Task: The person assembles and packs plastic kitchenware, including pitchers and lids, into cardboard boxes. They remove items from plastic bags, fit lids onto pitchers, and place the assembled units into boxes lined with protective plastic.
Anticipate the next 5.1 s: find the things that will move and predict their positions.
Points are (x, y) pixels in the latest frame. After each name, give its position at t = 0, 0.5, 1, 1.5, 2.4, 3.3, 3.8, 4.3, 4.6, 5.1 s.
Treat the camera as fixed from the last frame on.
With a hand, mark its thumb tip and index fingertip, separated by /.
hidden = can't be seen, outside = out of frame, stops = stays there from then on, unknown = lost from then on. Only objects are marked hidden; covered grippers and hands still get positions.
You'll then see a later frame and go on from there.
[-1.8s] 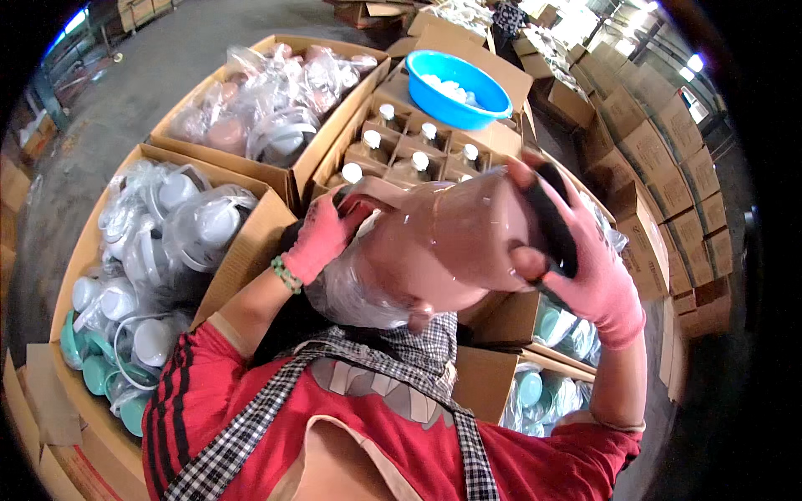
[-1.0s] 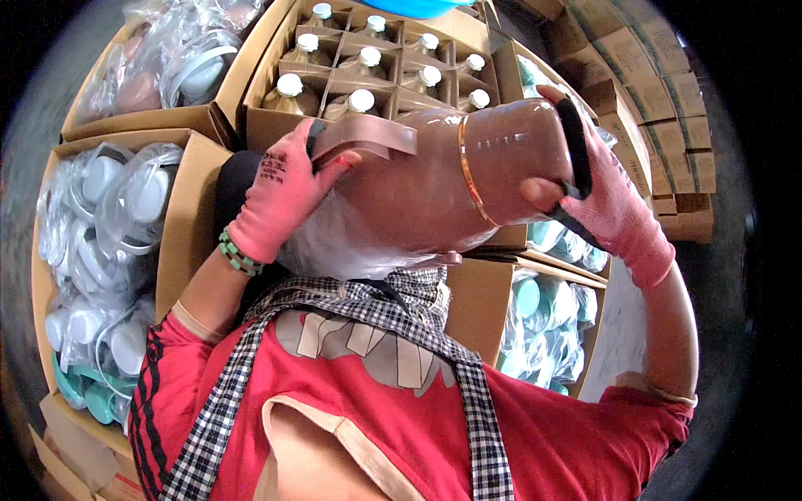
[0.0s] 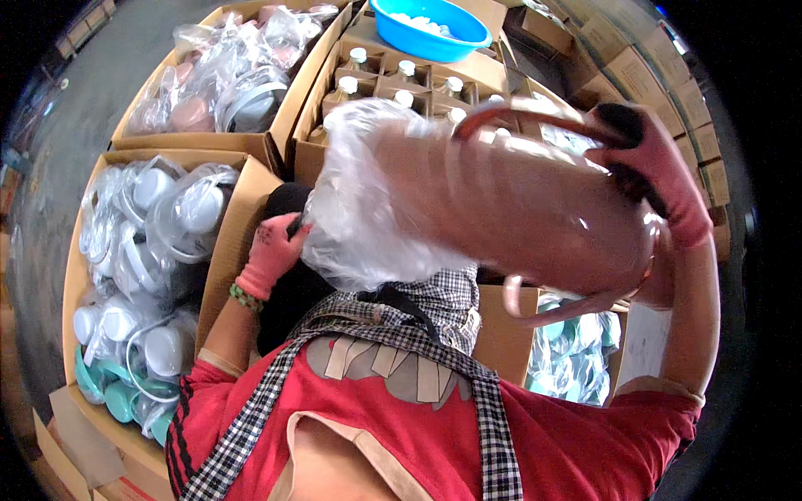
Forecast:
pink thermos jug body: (526, 213) (409, 98) (375, 198) (375, 206) (395, 195) (380, 201) stops
round pink base cap with black center: (388, 169) (401, 141) (410, 120) (402, 128) (405, 123) (425, 107) (419, 132) (293, 62) (269, 79) (229, 109)
silvery glass vacuum liner: (448, 166) (448, 166) (448, 166) (448, 166) (448, 166) (448, 166) (448, 166) (448, 166) (440, 169) (498, 118)
clear plastic bag: (357, 207) (317, 239) (290, 234) (304, 219) stops
left hand: (313, 229)/(304, 221) (345, 280)/(355, 278) (359, 297)/(348, 289) (354, 114)/(360, 104) (382, 122)/(379, 93) (399, 172)/(357, 122) (390, 191)/(358, 144) (271, 108)/(245, 95) (251, 114)/(233, 110) (209, 143)/(202, 133)
right hand: (598, 149)/(600, 113) (453, 146)/(461, 123) (383, 301)/(384, 278) (373, 306)/(367, 282) (457, 117)/(430, 118) (408, 165)/(475, 99) (436, 134)/(432, 109) (463, 123)/(471, 119) (435, 174)/(447, 154) (550, 92)/(558, 95)

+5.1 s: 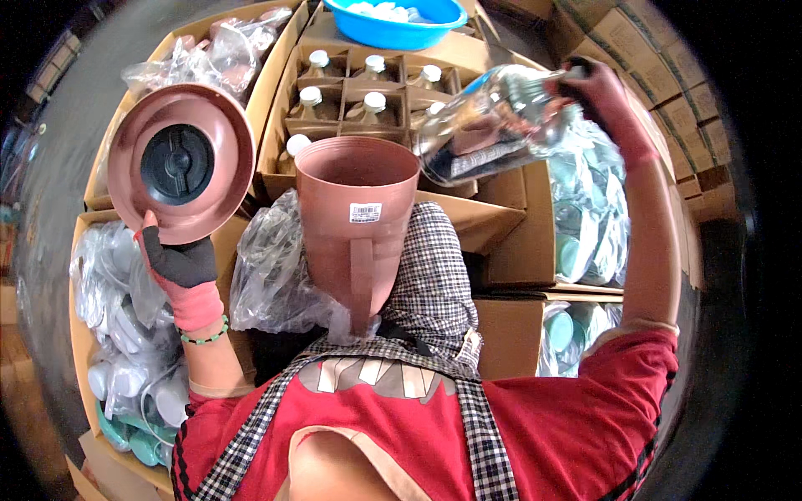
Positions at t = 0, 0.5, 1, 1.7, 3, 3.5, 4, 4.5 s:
pink thermos jug body: (357, 232) (357, 232) (357, 232) (357, 232) (360, 252) (372, 244) (348, 241) (374, 238)
round pink base cap with black center: (180, 163) (144, 155) (222, 151) (244, 213) (358, 177) (372, 171) (339, 176) (374, 168)
silvery glass vacuum liner: (495, 125) (344, 50) (366, 89) (354, 179) hidden hidden hidden hidden
left hand: (166, 208)/(159, 194) (209, 90)/(231, 64) (216, 130)/(231, 114) (236, 162)/(247, 145) (312, 199)/(319, 147) (322, 149)/(325, 139) (291, 157)/(299, 158) (365, 177)/(338, 149)
right hand: (558, 86)/(567, 87) (475, 89)/(457, 86) (436, 103)/(405, 104) (392, 206)/(365, 160) (412, 165)/(402, 151) (441, 127)/(413, 134) (398, 178)/(388, 157) (434, 137)/(407, 139)

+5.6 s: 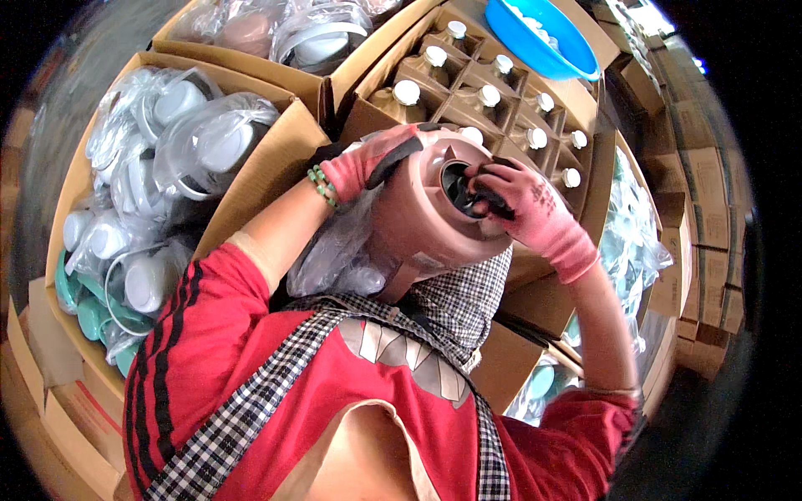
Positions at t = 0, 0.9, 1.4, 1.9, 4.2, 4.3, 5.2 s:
pink thermos jug body: (420, 244) (413, 234) (430, 223) (482, 229) (442, 204) (442, 204) (431, 214)
round pink base cap with black center: (457, 194) (443, 189) (457, 172) (575, 208) (482, 122) (482, 122) (472, 137)
clear plastic bag: (336, 257) (336, 257) (341, 220) (211, 131) (571, 44) (562, 41) (423, 140)
left hand: (429, 138)/(464, 142) (407, 134)/(435, 136) (357, 211)/(358, 160) unknown
right hand: (484, 209)/(475, 179) (453, 198)/(462, 186) (396, 275)/(385, 272) (483, 303)/(462, 313) (588, 83)/(591, 63) (581, 87)/(584, 70) (406, 239)/(418, 224)

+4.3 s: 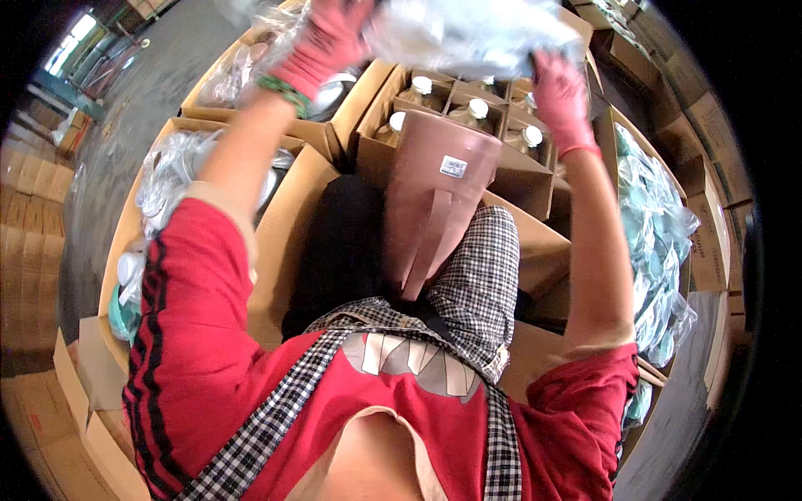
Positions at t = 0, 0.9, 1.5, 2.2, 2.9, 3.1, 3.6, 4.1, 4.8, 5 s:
pink thermos jug body: (434, 200) (427, 211) (455, 208) (442, 236) (458, 187) (424, 111) (195, 184) (212, 254) (224, 263) (226, 262)
round pink base cap with black center: (454, 125) (443, 137) (466, 85) hidden hidden hidden hidden hidden hidden hidden
clear plastic bag: (457, 31) (408, 152) (415, 151) (435, 116) (372, 127) (332, 112) (149, 246) hidden hidden hidden
left hand: (373, 26)/outside (364, 188)/(369, 176) (353, 147)/(372, 148) (356, 223)/(363, 216) (208, 194)/(198, 193) (253, 200)/(247, 201) (185, 258)/(185, 250) (179, 257)/(181, 244) (201, 254)/(180, 246) (212, 259)/(209, 254)
right hand: (538, 71)/(535, 54) (416, 243)/(429, 231) (499, 279)/(532, 245) (487, 305)/(502, 267) (482, 258)/(485, 239) (484, 185)/(468, 171) (247, 169)/(246, 184) (256, 221)/(254, 213) (282, 214)/(281, 207) (354, 198)/(348, 198)

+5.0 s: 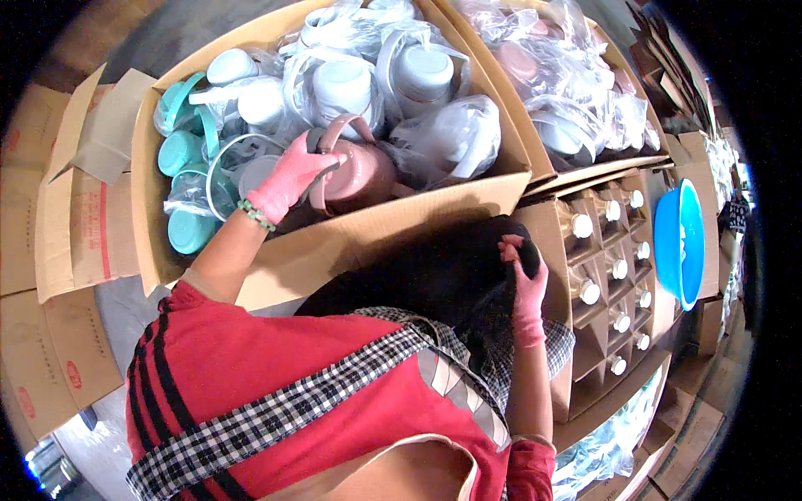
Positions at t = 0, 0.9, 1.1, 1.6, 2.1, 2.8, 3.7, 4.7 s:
pink thermos jug body: (353, 173) (364, 154) (362, 169) (347, 164) (359, 164) (364, 157) (348, 164) (348, 164)
grey thermos jug: (341, 88) (341, 88) (341, 88) (341, 88) (341, 88) (341, 88) (341, 88) (655, 69)
left hand: (341, 156)/(339, 143) (347, 107)/(356, 113) (365, 133)/(371, 150) (308, 78)/(316, 87) (346, 158)/(336, 121) (361, 180)/(355, 129) (312, 58)/(278, 51) unknown
right hand: (512, 249)/(507, 242) (499, 279)/(501, 275) (500, 277)/(500, 273) (495, 279)/(497, 274) (496, 284)/(498, 278) (491, 281)/(493, 274) (483, 284)/(488, 275) (571, 271)/(600, 241)

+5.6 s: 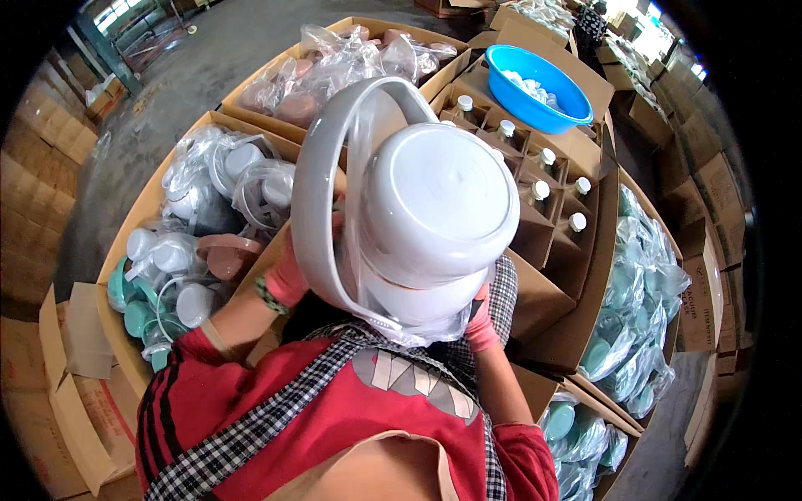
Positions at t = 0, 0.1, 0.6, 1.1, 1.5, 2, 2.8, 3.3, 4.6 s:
grey thermos jug: (420, 238) (422, 229) (473, 266) (500, 289) (505, 294) (497, 292) (494, 282) (500, 213) (436, 232)
clear plastic bag: (401, 307) (405, 316) (408, 314) (421, 291) (436, 295) (435, 291) (383, 248) (382, 290) (401, 298)
left hand: (318, 216)/(323, 211) (333, 253)/(331, 234) (382, 266)/(388, 226) (420, 288)/(417, 245) (417, 292)/(414, 251) (420, 289)/(425, 250) (362, 230)/(363, 214) (367, 329)/(378, 312) (444, 266)/(452, 197)
right hand: (480, 273)/(461, 259) (473, 278)/(455, 270) (626, 320)/(629, 148) (594, 320)/(607, 244) (586, 319)/(619, 236) (603, 248)/(600, 264) (583, 297)/(605, 263) (427, 303)/(442, 285) (501, 183)/(504, 183)

